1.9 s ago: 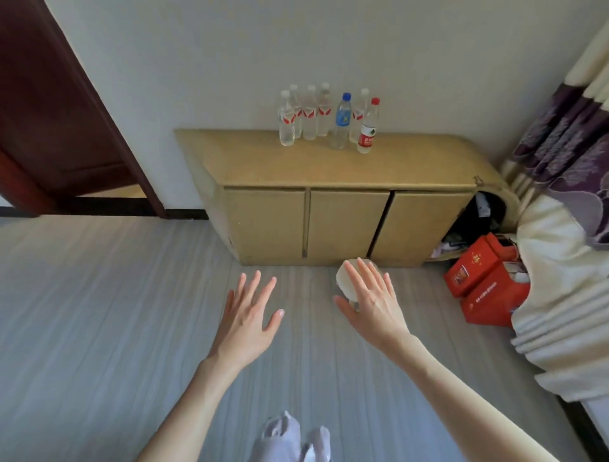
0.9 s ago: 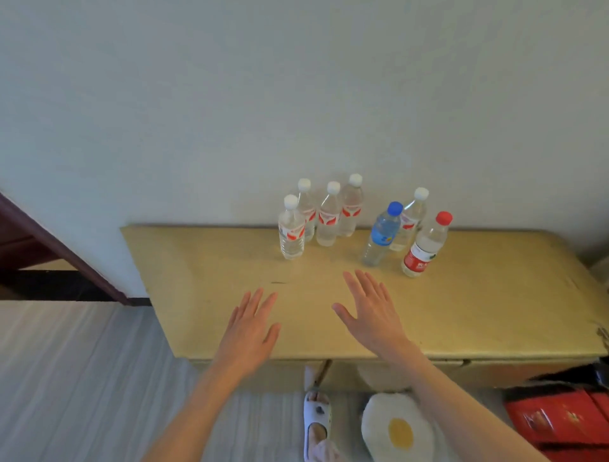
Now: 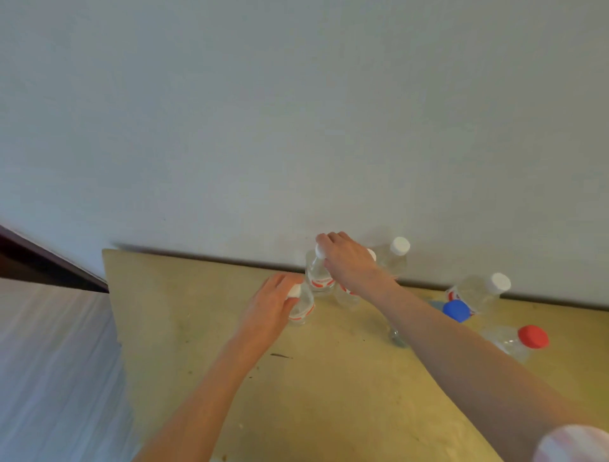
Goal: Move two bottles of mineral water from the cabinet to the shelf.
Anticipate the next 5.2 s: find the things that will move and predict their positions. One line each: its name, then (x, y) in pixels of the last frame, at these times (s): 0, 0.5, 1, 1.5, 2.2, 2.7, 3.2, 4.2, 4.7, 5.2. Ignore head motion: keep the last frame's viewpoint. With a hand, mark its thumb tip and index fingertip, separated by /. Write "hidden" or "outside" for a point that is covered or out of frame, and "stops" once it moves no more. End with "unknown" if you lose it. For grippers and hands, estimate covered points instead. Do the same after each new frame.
white-capped water bottle with red label: (300, 302) (252, 342) outside outside hidden hidden hidden hidden hidden hidden
white-capped water bottle with red label: (321, 272) (315, 329) outside hidden hidden hidden hidden hidden hidden hidden
left hand: (292, 298)/(300, 278) (253, 324)/(261, 306) outside unknown
right hand: (336, 253)/(323, 241) (321, 328)/(330, 306) outside unknown

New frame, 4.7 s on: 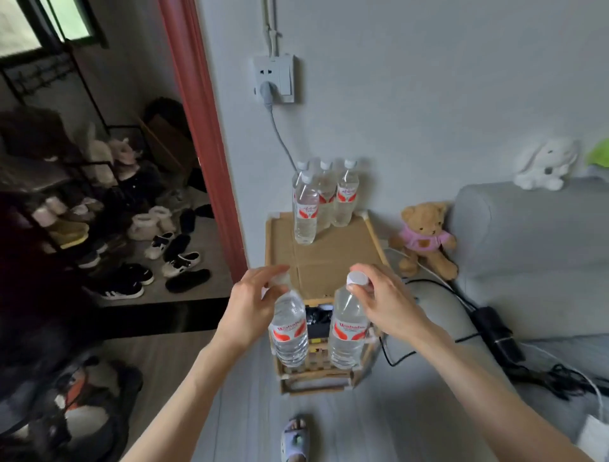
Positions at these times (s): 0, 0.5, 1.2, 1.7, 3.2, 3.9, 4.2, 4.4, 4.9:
white-capped water bottle with red label: (288, 325) (327, 222) (335, 204) (337, 203) (334, 201) (328, 208) stops
white-capped water bottle with red label: (349, 323) (365, 186) (368, 172) (371, 169) (365, 181) (360, 191) (354, 200) stops
left hand: (284, 285)/(289, 263) (327, 191)/(331, 179) (334, 181)/(339, 171) (341, 177)/(341, 170) (337, 176)/(335, 165) (313, 223)/(289, 206) (310, 226)/(299, 218) (309, 226)/(299, 217) (317, 220)/(297, 218)
right hand: (351, 283)/(351, 267) (365, 185)/(364, 177) (358, 176)/(355, 168) (358, 177)/(366, 171) (354, 197)/(358, 182) (349, 220)/(354, 207) (346, 226)/(353, 221) stops

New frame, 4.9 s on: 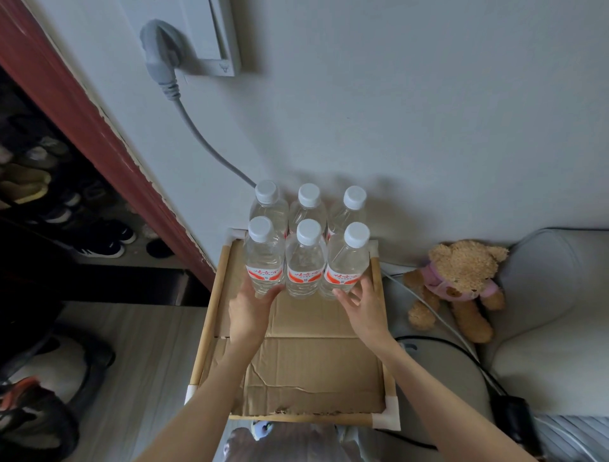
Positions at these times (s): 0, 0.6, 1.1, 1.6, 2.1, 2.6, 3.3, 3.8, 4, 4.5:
white-capped water bottle with red label: (346, 264) (345, 277) (345, 277) (345, 277) (347, 263) (346, 262) (345, 261) (345, 261) (345, 261) hidden
left hand: (284, 281)/(258, 268) (271, 273)/(245, 231) (264, 244)/(260, 213) (265, 253)/(246, 217) (275, 294)/(259, 265) (268, 284)/(260, 270) (267, 328)/(245, 294) outside outside unknown
right hand: (332, 289)/(346, 271) (381, 237)/(380, 230) (297, 241)/(303, 219) (305, 243)/(306, 199) (333, 294)/(352, 265) (325, 289)/(345, 267) (316, 321)/(341, 292) (227, 448)/(216, 376) outside unknown

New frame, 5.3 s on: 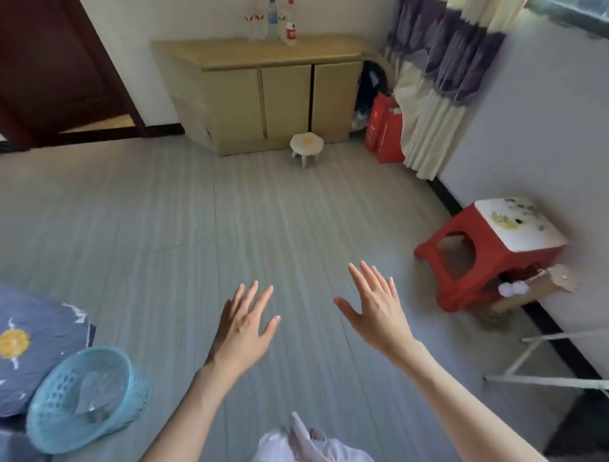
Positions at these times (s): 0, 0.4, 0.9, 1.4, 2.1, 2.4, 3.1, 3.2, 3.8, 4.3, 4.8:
white-capped water bottle with red label: (250, 21) (250, 21) (250, 21) (250, 21) (250, 21) (250, 21) (250, 21) (252, 21) (243, 23) (277, 25) (321, 60)
white-capped water bottle with red label: (260, 19) (260, 19) (260, 19) (260, 19) (260, 19) (260, 19) (260, 18) (260, 19) (258, 23) (291, 33) (323, 71)
left hand: (276, 317)/(268, 283) (260, 191)/(253, 182) (267, 97)/(261, 95) (271, 46)/(264, 47) (250, 15)/(247, 18) (245, 7)/(242, 7) outside outside outside outside (322, 28)/(328, 25)
right hand: (334, 295)/(352, 261) (299, 179)/(310, 166) (293, 92)/(303, 85) (293, 44)/(297, 41) (268, 11)/(275, 11) (264, 5)/outside outside outside outside (287, 1)/(293, 2) (323, 33)/(328, 36)

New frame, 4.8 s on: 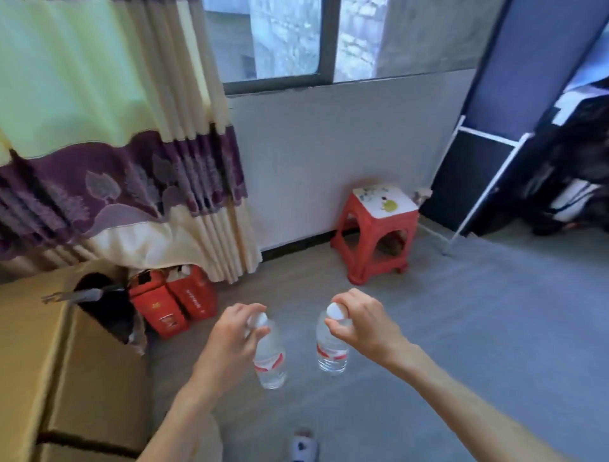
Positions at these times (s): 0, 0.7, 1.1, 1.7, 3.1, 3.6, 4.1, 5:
white-capped water bottle with red label: (268, 354) (476, 254) (576, 241) outside outside outside outside outside
white-capped water bottle with red label: (333, 341) (538, 280) outside outside outside outside outside outside
left hand: (264, 329)/(265, 310) (506, 226)/(512, 217) outside outside outside outside outside outside
right hand: (331, 317)/(336, 306) (572, 245)/(576, 243) outside outside outside outside outside outside

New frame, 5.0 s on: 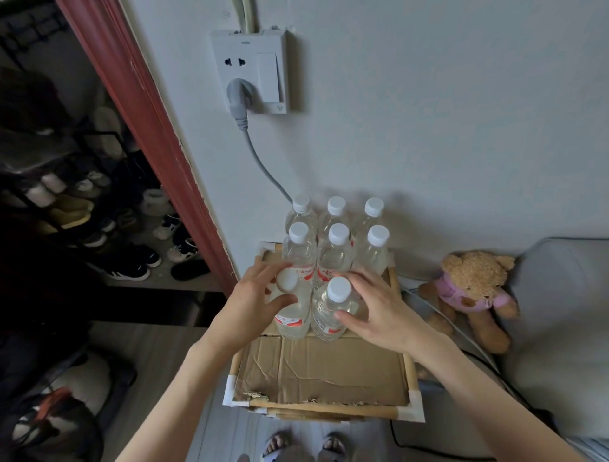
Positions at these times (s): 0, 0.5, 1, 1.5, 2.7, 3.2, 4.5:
white-capped water bottle with red label: (292, 306) (285, 299) (287, 300) (294, 292) stops
white-capped water bottle with red label: (333, 311) (334, 309) (334, 309) (335, 294) stops
left hand: (297, 294)/(294, 261) (293, 301)/(281, 263) (287, 329)/(273, 293) (297, 318)/(287, 295) (301, 315)/(286, 294) (301, 316)/(287, 294) (280, 401)/(259, 362)
right hand: (332, 309)/(332, 273) (338, 310)/(344, 276) (315, 335)/(330, 305) (319, 320)/(331, 296) (321, 319)/(338, 295) (321, 319)/(341, 292) (317, 388)/(327, 343)

